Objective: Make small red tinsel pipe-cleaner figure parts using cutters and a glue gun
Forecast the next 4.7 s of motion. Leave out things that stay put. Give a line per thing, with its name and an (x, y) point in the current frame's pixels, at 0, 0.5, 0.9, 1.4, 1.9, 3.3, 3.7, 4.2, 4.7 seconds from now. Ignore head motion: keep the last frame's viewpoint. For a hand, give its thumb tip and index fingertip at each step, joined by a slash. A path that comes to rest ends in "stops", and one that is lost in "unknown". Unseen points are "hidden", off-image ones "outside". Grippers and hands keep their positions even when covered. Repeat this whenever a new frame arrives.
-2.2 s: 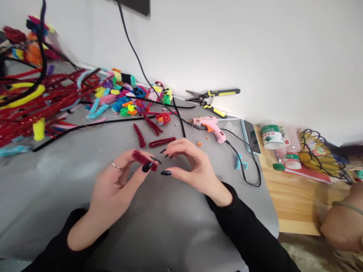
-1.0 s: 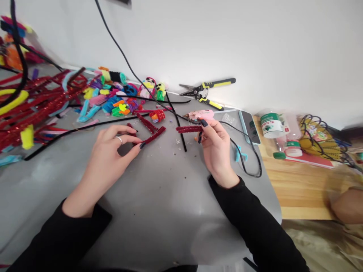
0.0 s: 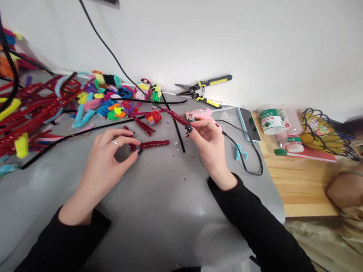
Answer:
red tinsel pipe-cleaner piece: (152, 144) (151, 146) (148, 146) (151, 145) (155, 143) (155, 145) (154, 145) (157, 145) (160, 146)
red tinsel pipe-cleaner piece: (178, 119) (152, 143) (151, 143) (153, 143) (155, 140) (156, 141) (156, 143) (159, 141) (161, 143)
left hand: (135, 146)/(138, 146) (135, 147)/(140, 146) (135, 147)/(140, 146) (139, 146)/(147, 140) (143, 141)/(150, 143) (145, 143)/(149, 149) (147, 148)/(152, 139) (145, 146)/(151, 143) (145, 146)/(152, 150)
right hand: (188, 128)/(193, 126) (169, 144)/(162, 146) (167, 142)/(161, 146) (169, 142)/(162, 145) (166, 138)/(160, 141) (171, 143)/(160, 142) (171, 142)/(161, 136) (173, 141)/(167, 136) (172, 141)/(166, 140)

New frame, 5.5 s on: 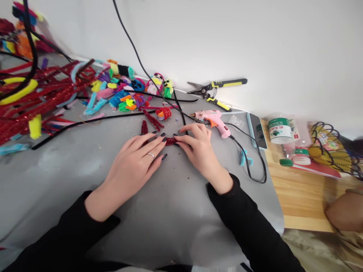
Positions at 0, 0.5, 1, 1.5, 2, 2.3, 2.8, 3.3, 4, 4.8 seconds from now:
red tinsel pipe-cleaner piece: (170, 140) (170, 140) (161, 140) stops
red tinsel pipe-cleaner piece: (145, 129) (145, 129) (145, 133) (137, 128) (164, 150) (167, 160) stops
pink hot glue gun: (213, 119) (213, 119) (213, 119) (212, 118) (219, 108) (197, 118) (191, 124) (191, 123) (199, 125) (212, 125)
left hand: (160, 154)/(168, 144) (159, 153)/(167, 146) (146, 143)/(150, 133) (126, 136)/(129, 136) (149, 151)/(155, 152) (149, 143)/(151, 137) (151, 143)/(156, 137) (150, 143)/(154, 139) (143, 140)/(149, 138) (141, 140)/(148, 138)
right hand: (177, 139)/(173, 141) (178, 139)/(173, 141) (207, 124)/(210, 117) (210, 126)/(217, 124) (211, 125)/(223, 116) (196, 133)/(204, 124) (194, 136)/(198, 129) (196, 135)/(198, 129) (204, 136)/(206, 129) (215, 137)/(219, 132)

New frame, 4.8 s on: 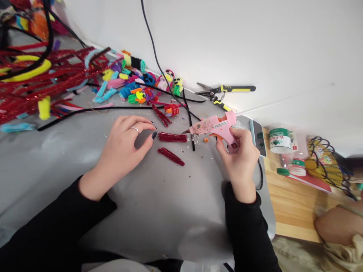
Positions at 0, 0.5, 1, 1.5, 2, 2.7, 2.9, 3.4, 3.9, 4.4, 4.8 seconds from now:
pink hot glue gun: (218, 127) (220, 127) (222, 127) (221, 127) (219, 129) (199, 133) (200, 131) (198, 131) (198, 131) (202, 132) (206, 132)
right hand: (220, 139)/(225, 134) (221, 139)/(227, 133) (223, 140)/(229, 134) (221, 140)/(227, 135) (221, 140)/(226, 135) (204, 143)/(207, 139) (205, 143)/(206, 138) (204, 142)/(204, 139) (205, 141)/(204, 138) (209, 143)/(208, 140) (213, 144)/(211, 141)

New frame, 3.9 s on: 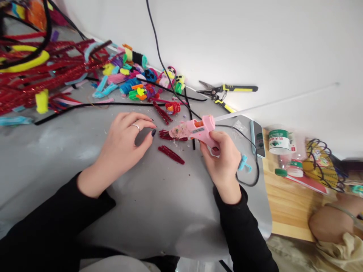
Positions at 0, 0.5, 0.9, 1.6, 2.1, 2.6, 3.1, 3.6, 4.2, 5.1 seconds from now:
red tinsel pipe-cleaner piece: (166, 133) (166, 133) (166, 133) (166, 133) (166, 133) (166, 133) (166, 133) (166, 133) (166, 133) (176, 135)
red tinsel pipe-cleaner piece: (171, 154) (171, 154) (171, 154) (171, 154) (171, 154) (171, 154) (171, 154) (172, 155) (174, 130) (176, 131)
pink hot glue gun: (199, 130) (202, 131) (206, 131) (215, 133) (220, 135) (224, 136) (224, 135) (224, 113) (220, 117) (220, 117)
left hand: (149, 130)/(156, 130) (149, 130)/(154, 131) (149, 130)/(155, 131) (149, 130)/(155, 130) (148, 130)/(155, 131) (148, 130)/(156, 130) (149, 130)/(155, 130) (165, 152)/(170, 150) (168, 124)/(169, 129) (168, 126)/(170, 130)
right hand: (205, 140)/(204, 137) (210, 142)/(208, 139) (213, 143)/(212, 140) (220, 146)/(222, 143) (223, 146)/(226, 145) (226, 148)/(228, 145) (226, 147)/(229, 145) (219, 124)/(227, 120) (188, 134)/(178, 134) (189, 131)/(182, 135)

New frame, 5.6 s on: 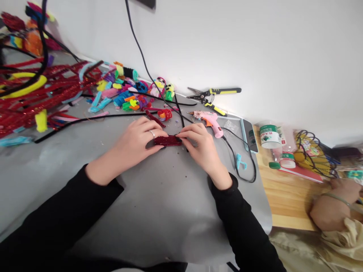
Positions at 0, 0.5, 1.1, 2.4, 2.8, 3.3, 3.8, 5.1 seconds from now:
red tinsel pipe-cleaner piece: (169, 138) (165, 140) (167, 138) (162, 142) (167, 141) (169, 141) (172, 141) (166, 140)
red tinsel pipe-cleaner piece: (156, 121) (153, 117) (185, 127) (163, 140) (168, 139) (168, 139) (171, 139) (163, 138)
pink hot glue gun: (210, 119) (210, 119) (210, 119) (210, 119) (210, 119) (210, 119) (210, 119) (192, 126)
left hand: (162, 141)/(167, 139) (159, 142)/(167, 140) (159, 142)/(166, 139) (163, 144)/(166, 140) (162, 142)/(165, 143) (162, 142)/(165, 144) (161, 140)/(166, 144) (159, 143)/(163, 126)
right hand: (183, 135)/(176, 138) (154, 121)/(157, 122) (187, 126)/(187, 118) (171, 143)/(171, 152) (174, 143)/(169, 144) (174, 141)/(169, 141) (203, 122)/(202, 118) (197, 136)/(199, 130)

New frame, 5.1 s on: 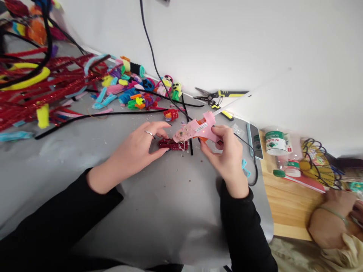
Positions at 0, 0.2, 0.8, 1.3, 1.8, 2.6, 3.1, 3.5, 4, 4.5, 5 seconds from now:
red tinsel pipe-cleaner piece: (169, 140) (169, 140) (169, 140) (172, 140) (173, 140) (174, 140) (174, 140) (174, 140) (176, 143) stops
pink hot glue gun: (200, 129) (199, 130) (199, 130) (204, 132) (211, 134) (216, 134) (219, 134) (225, 132) (217, 122) stops
left hand: (163, 144)/(169, 127) (163, 145)/(169, 127) (163, 144)/(169, 130) (163, 143)/(170, 132) (164, 143)/(170, 133) (164, 144)/(171, 136) (163, 143)/(170, 136) (164, 143)/(171, 139) (166, 143)/(171, 145) stops
right hand: (204, 140)/(207, 133) (203, 139)/(206, 134) (205, 139)/(206, 136) (209, 140)/(211, 138) (214, 142)/(217, 140) (220, 143)/(222, 142) (223, 143)/(226, 142) (224, 142)/(232, 137) (212, 127)/(220, 118) (181, 151)/(179, 147) (182, 150)/(179, 147)

